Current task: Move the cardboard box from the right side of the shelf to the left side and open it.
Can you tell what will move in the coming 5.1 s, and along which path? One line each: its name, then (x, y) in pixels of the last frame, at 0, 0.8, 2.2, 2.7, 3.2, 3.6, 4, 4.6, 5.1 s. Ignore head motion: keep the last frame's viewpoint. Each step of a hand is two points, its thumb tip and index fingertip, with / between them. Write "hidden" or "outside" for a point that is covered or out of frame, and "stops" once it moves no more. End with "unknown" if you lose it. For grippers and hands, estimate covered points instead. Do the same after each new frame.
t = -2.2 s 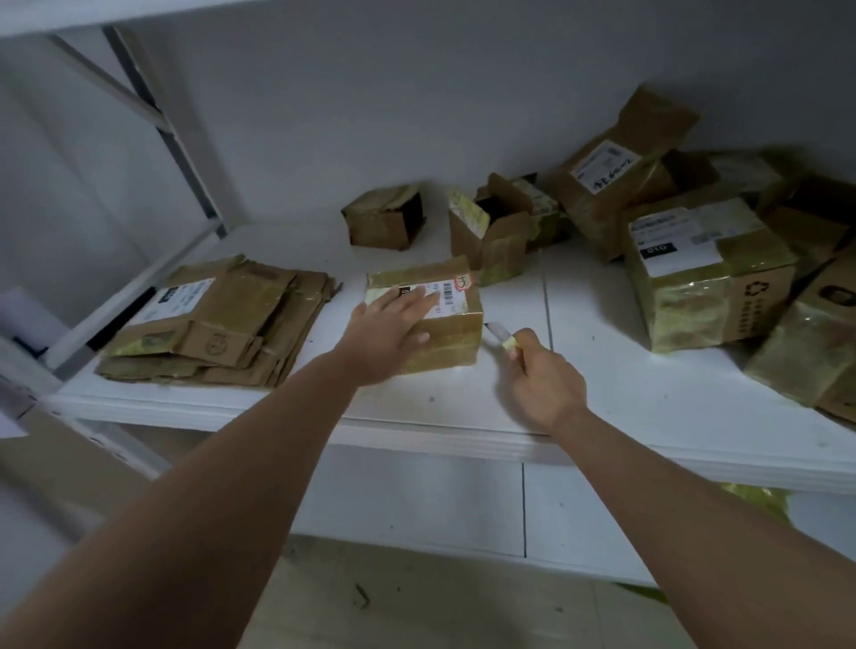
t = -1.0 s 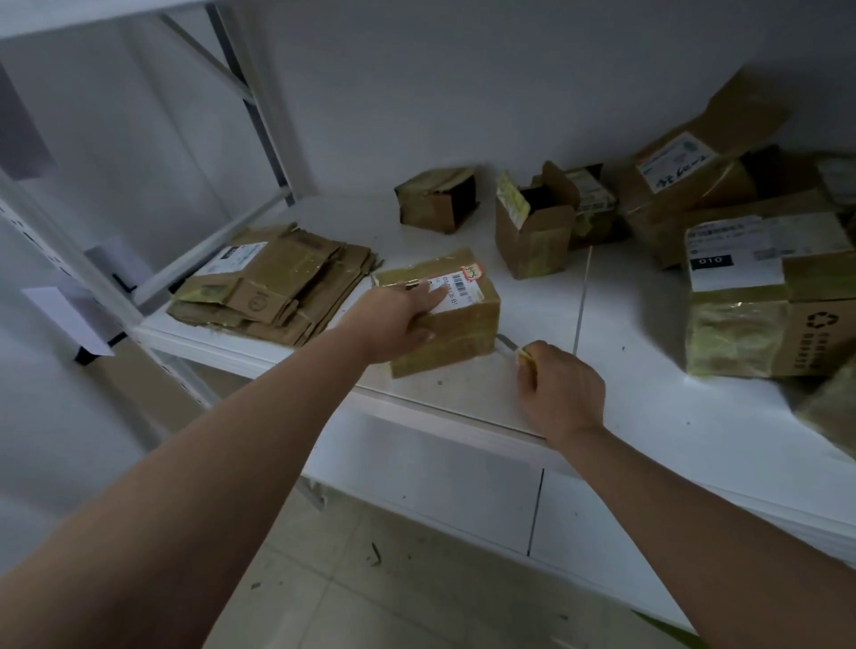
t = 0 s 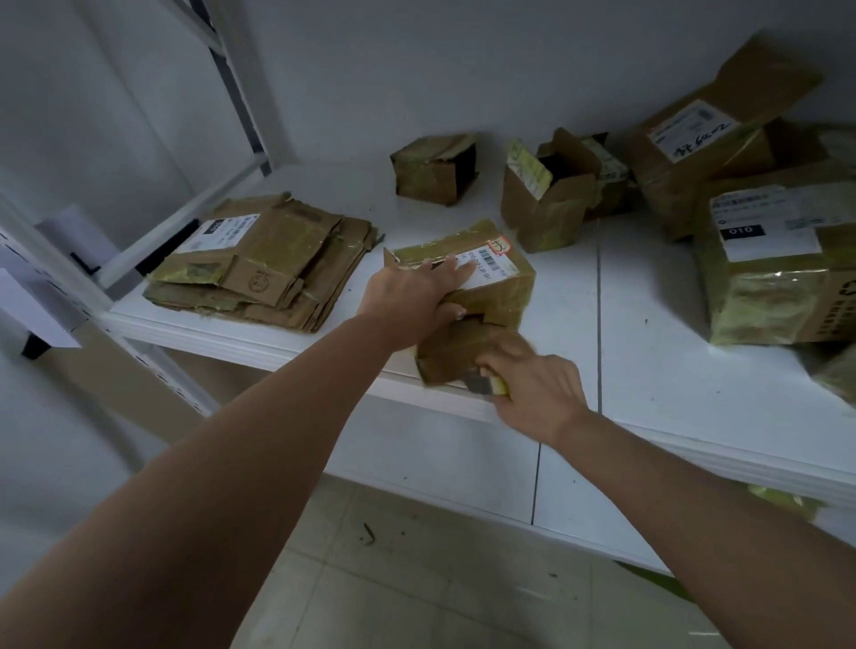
small cardboard box with orange-marked label: (460, 297) (457, 290) (449, 285) (451, 280) (442, 304) (425, 310) (430, 304) (421, 305) (424, 321)
yellow utility knife: (492, 384) (501, 322) (514, 282) (498, 306) (516, 328) (517, 341) (554, 279) (459, 305) (475, 319)
left hand: (463, 296)/(472, 250) (448, 328)/(474, 253) (444, 279)/(418, 241) (446, 300)/(406, 240) (394, 356)/(405, 246) (360, 341)/(379, 263) (359, 264)/(352, 234) (426, 247)/(410, 232) (421, 323)/(409, 286)
right hand: (487, 379)/(471, 348) (507, 331)/(512, 278) (506, 282)/(504, 230) (471, 301)/(515, 246) (498, 337)/(515, 236) (501, 339)/(490, 262) (532, 274)/(534, 257) (449, 300)/(443, 260) (447, 311)/(438, 285)

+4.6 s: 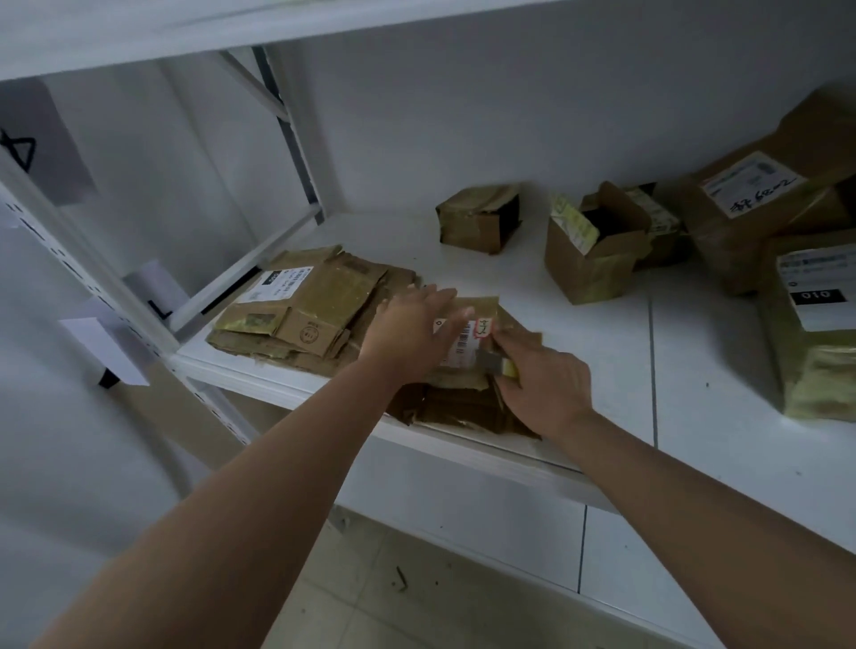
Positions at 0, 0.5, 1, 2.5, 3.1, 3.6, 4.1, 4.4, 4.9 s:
small cardboard box with orange-marked label: (464, 364) (473, 380) (519, 400) (508, 375) (471, 311) (358, 232) (381, 313) (383, 323) (392, 331)
yellow utility knife: (503, 365) (518, 378) (531, 388) (607, 366) (513, 316) (331, 229) (341, 293) (337, 312) (341, 320)
left hand: (471, 309)/(455, 290) (463, 379)/(451, 339) (516, 384)/(497, 336) (487, 385)/(445, 363) (444, 327)/(391, 275) (251, 226)/(218, 177) (282, 301)/(264, 266) (293, 304)/(282, 258) (306, 315)/(302, 278)
right hand: (493, 361)/(487, 319) (490, 368)/(481, 340) (526, 384)/(528, 338) (607, 374)/(612, 363) (533, 335)/(545, 307) (341, 245)/(353, 216) (346, 306)/(365, 287) (336, 313)/(342, 281) (339, 319)/(346, 283)

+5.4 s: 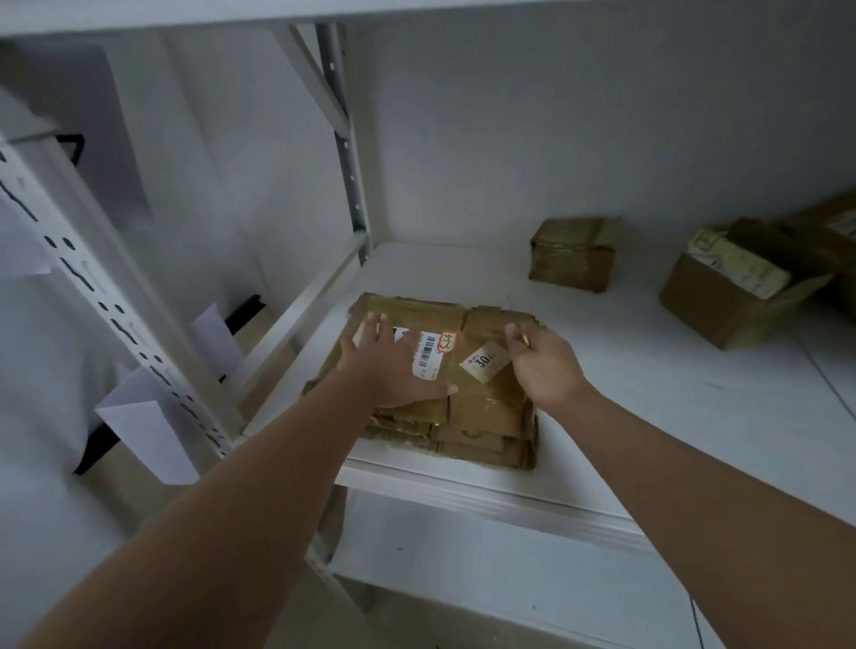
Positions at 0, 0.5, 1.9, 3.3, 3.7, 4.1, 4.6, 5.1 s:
small cardboard box with orange-marked label: (444, 359) (436, 341) (465, 339) stops
larger taped cardboard box with 010 label: outside outside outside (748, 397) (709, 380) (680, 354) (662, 361) (666, 381)
yellow utility knife: (522, 337) (616, 347) outside outside outside outside outside outside
left hand: (456, 387)/(416, 320) (552, 337)/(530, 282) outside (853, 460)/outside (853, 427)/(832, 348) outside/(823, 343) outside/(792, 349) outside/(797, 359)
right hand: (509, 323)/(503, 334) (613, 344)/(609, 355) outside outside outside outside outside outside

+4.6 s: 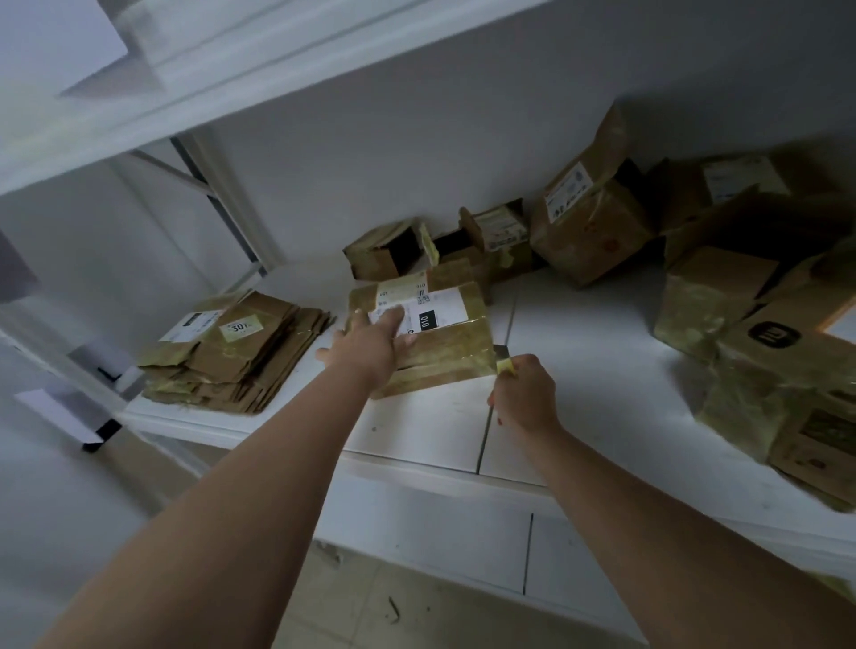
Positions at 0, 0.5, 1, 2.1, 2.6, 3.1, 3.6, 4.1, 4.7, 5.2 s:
larger taped cardboard box with 010 label: (423, 332) (416, 347) (415, 351) (420, 356) (398, 362) (412, 357) (414, 355) (414, 356) (431, 351) (403, 379)
yellow utility knife: (503, 361) (491, 345) (487, 330) (428, 405) (456, 383) (476, 406) (471, 399) (470, 407) (519, 366) (490, 383)
left hand: (412, 332)/(399, 311) (407, 355)/(389, 319) (414, 359)/(398, 323) (412, 356)/(394, 322) (412, 358)/(397, 319) (416, 359)/(422, 321) (418, 362)/(425, 322) (424, 366)/(425, 326) (403, 376)/(408, 328) (390, 384)/(385, 340)
right hand: (507, 377)/(499, 372) (490, 353)/(479, 355) (486, 341)/(476, 339) (438, 411)/(426, 432) (460, 398)/(447, 406) (475, 417)/(483, 413) (472, 414)/(477, 396) (485, 432)/(479, 403) (527, 379)/(531, 375) (484, 380)/(496, 386)

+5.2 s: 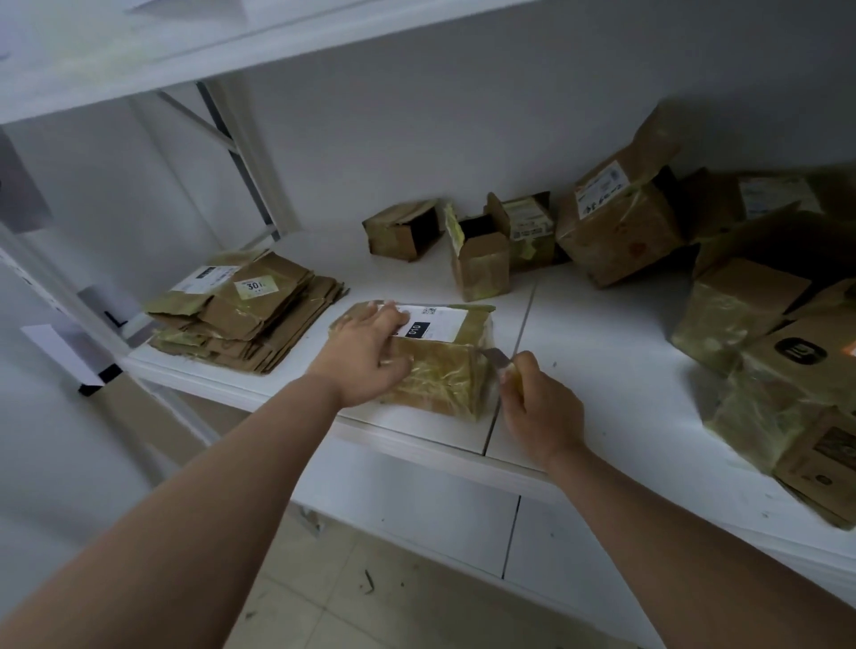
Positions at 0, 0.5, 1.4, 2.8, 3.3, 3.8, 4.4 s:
yellow utility knife: (506, 368) (515, 371) (510, 399) (430, 400) (444, 421) (464, 364) (461, 362)
left hand: (409, 357)/(404, 314) (424, 353)/(409, 317) (427, 353)/(409, 327) (391, 356)/(398, 312) (396, 373)/(398, 311) (375, 378)/(398, 306) (389, 397)/(403, 310)
right hand: (501, 365)/(510, 372) (516, 372)/(523, 378) (519, 400)/(524, 394) (447, 399)/(430, 385) (457, 420)/(433, 403) (480, 398)/(473, 330) (470, 383)/(462, 330)

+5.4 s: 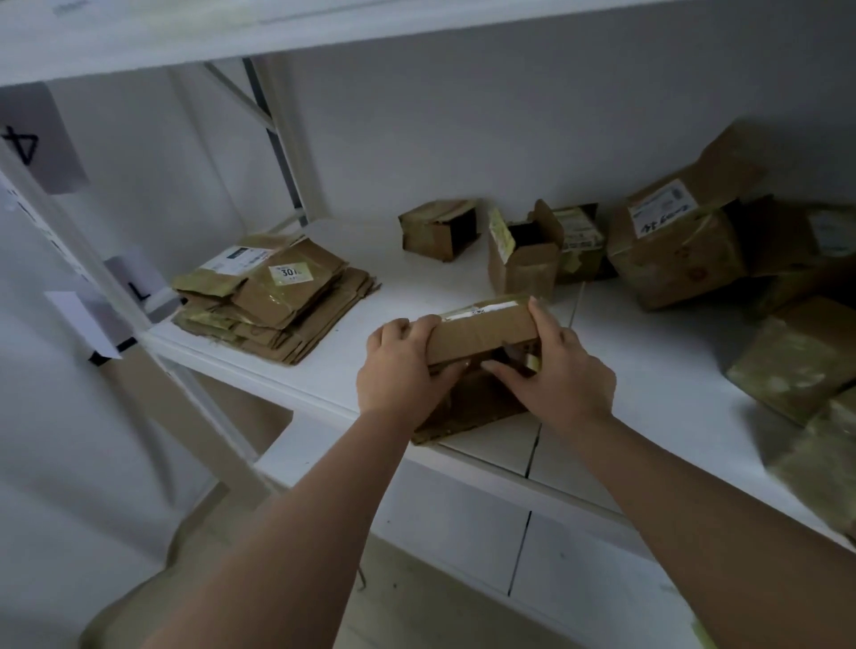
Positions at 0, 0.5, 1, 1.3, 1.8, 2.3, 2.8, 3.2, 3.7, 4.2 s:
larger taped cardboard box with 010 label: (476, 367) (484, 379) (450, 371) (443, 369) (464, 375) (474, 366) (471, 376) (444, 371) (451, 374) (436, 383)
yellow utility knife: (526, 359) (548, 354) (542, 371) (533, 376) (544, 350) (576, 329) (572, 327) (494, 332) (484, 325) (517, 321)
left hand: (465, 357)/(435, 311) (455, 395)/(440, 307) (375, 400)/(392, 311) (359, 398)/(383, 355) (448, 378)/(434, 365) (395, 305)/(412, 334) (428, 305)/(443, 328) (354, 291)/(349, 309) (436, 302)/(431, 306) (392, 325)/(393, 320)
right hand: (489, 358)/(540, 294) (539, 369)/(537, 289) (535, 390)/(516, 317) (529, 384)/(504, 318) (544, 356)/(529, 321) (590, 352)/(568, 326) (575, 335)/(565, 330) (487, 326)/(499, 316) (473, 327)/(478, 294) (506, 319)/(492, 344)

